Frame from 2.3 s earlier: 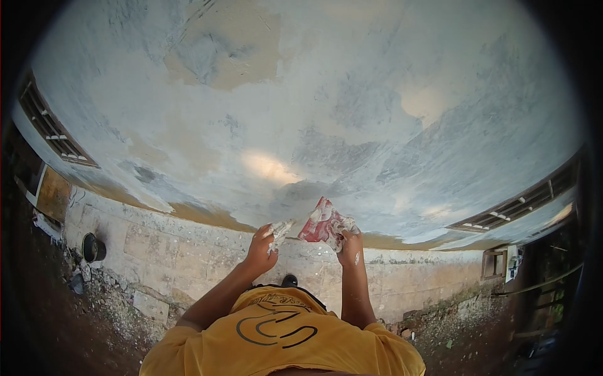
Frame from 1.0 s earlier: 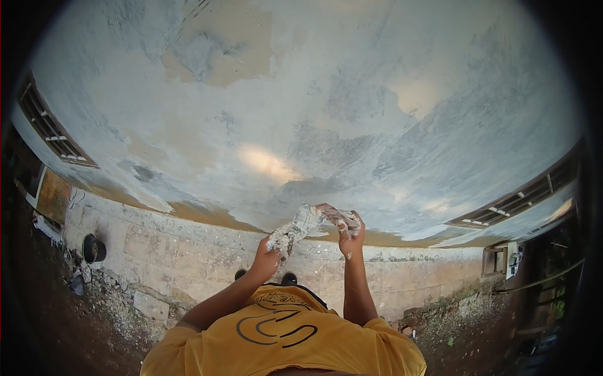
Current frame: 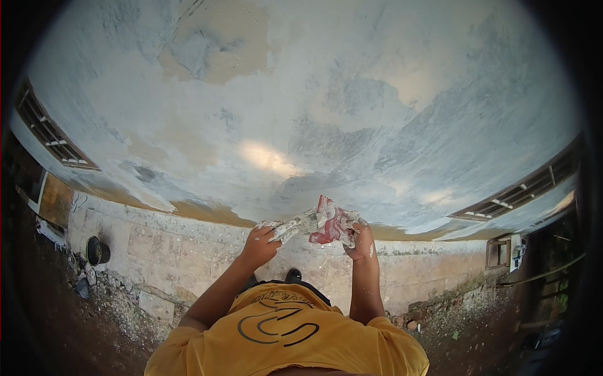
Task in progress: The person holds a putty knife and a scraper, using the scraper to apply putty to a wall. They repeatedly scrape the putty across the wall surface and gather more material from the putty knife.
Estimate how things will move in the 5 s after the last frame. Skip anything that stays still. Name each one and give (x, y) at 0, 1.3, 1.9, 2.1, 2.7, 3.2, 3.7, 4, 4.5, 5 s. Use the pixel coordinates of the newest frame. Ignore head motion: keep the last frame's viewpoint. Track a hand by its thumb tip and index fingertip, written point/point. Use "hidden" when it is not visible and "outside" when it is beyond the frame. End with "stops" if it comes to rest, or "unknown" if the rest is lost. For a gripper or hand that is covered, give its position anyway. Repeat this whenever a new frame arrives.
metal putty knife: (293, 227) (284, 228) (290, 227) (293, 227) (294, 223) (294, 224) (280, 209) (290, 221) (292, 219) (300, 221)
red plastic scraper: (332, 224) (326, 217) (348, 214) (354, 199) (334, 214) (327, 211) (326, 216) (323, 221) (357, 198) (340, 211)
left hand: (275, 249)/(276, 245) (276, 243)/(283, 230) (276, 249)/(280, 241) (277, 248)/(278, 232) (278, 245)/(282, 226) (280, 242)/(283, 227) (271, 231)/(274, 215) (276, 242)/(282, 227) (278, 240)/(278, 225) (285, 240)/(291, 225)
right hand: (350, 224)/(343, 211) (339, 221)/(336, 211) (363, 218)/(357, 204) (365, 210)/(367, 198) (339, 221)/(339, 216) (334, 219)/(332, 214) (342, 221)/(340, 208) (343, 223)/(336, 212) (368, 212)/(368, 195) (345, 217)/(346, 211)

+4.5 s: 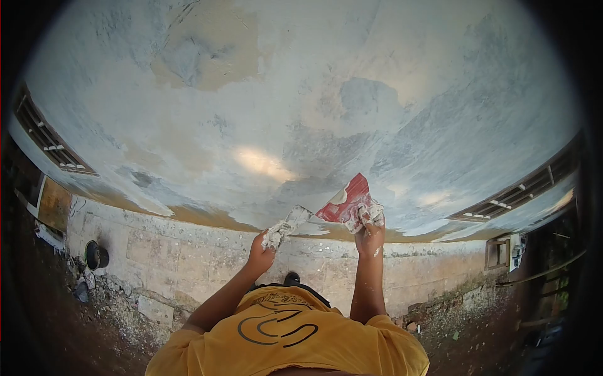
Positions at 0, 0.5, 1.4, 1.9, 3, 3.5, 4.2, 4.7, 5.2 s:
metal putty knife: (287, 225) (295, 227) (293, 229) (282, 229) (297, 230) (298, 228) (295, 226) (300, 226) (299, 215)
red plastic scraper: (351, 204) (334, 217) (328, 215) (319, 223) (340, 221) (338, 216) (331, 225) (346, 202) (333, 216)
left hand: (273, 246)/(273, 231) (280, 246)/(286, 231) (276, 244)/(278, 231) (273, 244)/(278, 228) (282, 246)/(289, 233) (281, 248)/(288, 231) (274, 251)/(276, 244) (286, 245)/(293, 229) (284, 232)/(290, 218)
right hand: (363, 218)/(363, 201) (340, 223)/(341, 217) (334, 224)/(332, 218) (335, 232)/(332, 219) (345, 230)/(351, 222) (345, 228)/(342, 222) (349, 227)/(343, 216) (355, 210)/(357, 203) (334, 219)/(332, 210)

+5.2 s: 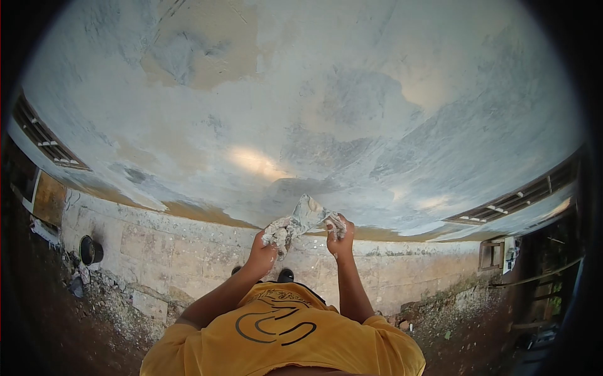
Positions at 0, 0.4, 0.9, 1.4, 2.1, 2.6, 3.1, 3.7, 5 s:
metal putty knife: (296, 222) (294, 228) (293, 227) (294, 231) (295, 228) (297, 227) (294, 233) (291, 234) (288, 226)
red plastic scraper: (331, 222) (320, 226) (335, 223) (341, 208) (335, 216) (326, 229) (323, 232) (348, 206) (321, 220)
left hand: (280, 238)/(286, 224) (276, 244)/(281, 238) (271, 250)/(274, 246) (278, 248)/(286, 233) (277, 244)/(283, 232) (281, 244)/(288, 229) (274, 252)/(281, 243) (272, 253)/(274, 237) (275, 241)/(279, 229)
right hand: (332, 225)/(330, 216) (335, 230)/(330, 217) (352, 225)/(346, 214) (352, 218)/(355, 206) (338, 224)/(342, 215) (327, 233)/(326, 225) (340, 232)/(334, 221) (359, 220)/(361, 204) (321, 230)/(320, 220)

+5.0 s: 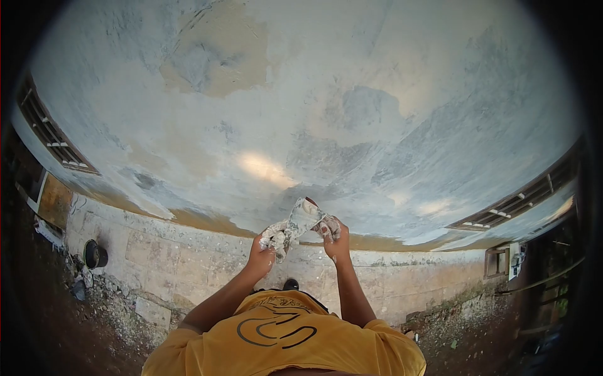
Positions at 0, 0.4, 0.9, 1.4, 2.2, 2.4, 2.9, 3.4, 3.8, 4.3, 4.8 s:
red plastic scraper: (325, 222) (326, 228) (354, 220) (342, 203) (370, 186) (358, 189) (343, 205) (339, 212) (357, 212) (342, 218) (340, 219)
left hand: (281, 239)/(285, 228) (285, 245)/(293, 227) (283, 249)/(288, 235) (285, 235)/(291, 225) (288, 226)/(295, 219) (288, 231)/(294, 223) (287, 237)/(295, 225) (287, 240)/(294, 226) (286, 237)/(291, 221) (290, 243)/(300, 226) (292, 241)/(300, 229)
right hand: (325, 231)/(324, 222) (345, 234)/(341, 221) (371, 224)/(365, 213) (360, 212)/(358, 198) (382, 198)/(381, 182) (370, 201)/(371, 187) (349, 216)/(353, 208) (347, 228)/(346, 220) (368, 220)/(369, 211) (357, 226)/(359, 214) (357, 226)/(355, 211)

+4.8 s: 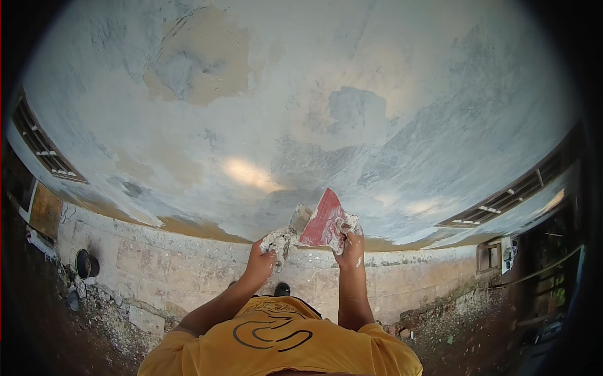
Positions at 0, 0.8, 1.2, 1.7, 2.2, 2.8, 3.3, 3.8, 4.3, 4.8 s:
metal putty knife: (288, 233) (293, 237) (292, 235) (292, 231) (288, 229) (286, 234) (295, 237) (289, 214) (301, 223) (302, 233)
red plastic scraper: (327, 224) (499, 53) hidden hidden hidden hidden hidden (351, 199) (345, 213) (340, 217)
left hand: (279, 248)/(287, 235) (283, 246)/(291, 237) (279, 244)/(285, 238) (287, 231)/(290, 236) (280, 236)/(286, 234) (274, 246)/(281, 236) (284, 245)/(290, 237) (280, 227)/(285, 217) (290, 236)/(295, 225) (288, 248)/(299, 233)
right hand: (344, 231)/(341, 216) (519, 72)/(514, 62) unknown

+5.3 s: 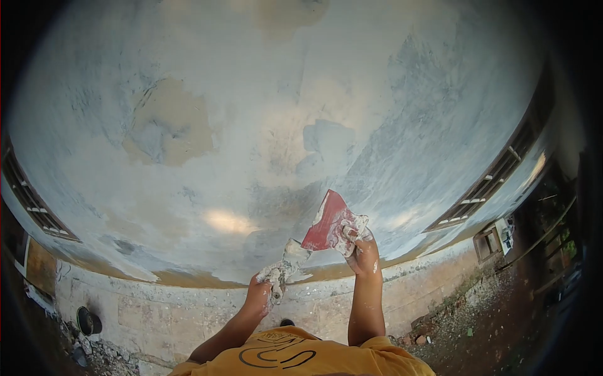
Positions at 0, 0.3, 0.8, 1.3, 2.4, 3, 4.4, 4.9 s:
metal putty knife: (285, 265) (286, 267) (276, 267) (276, 271) (277, 277) (277, 273) stops
red plastic scraper: (333, 226) (431, 110) outside outside outside outside outside outside
left hand: (277, 276)/(282, 270) (277, 277)/(282, 269) (266, 276)/(272, 268) (268, 281)/(273, 272) (267, 287)/(271, 277) (265, 286)/(269, 275) (272, 281)/(276, 272) (275, 276)/(280, 278)
right hand: (352, 235)/(347, 218) (435, 141)/(437, 125) outside outside outside outside outside outside

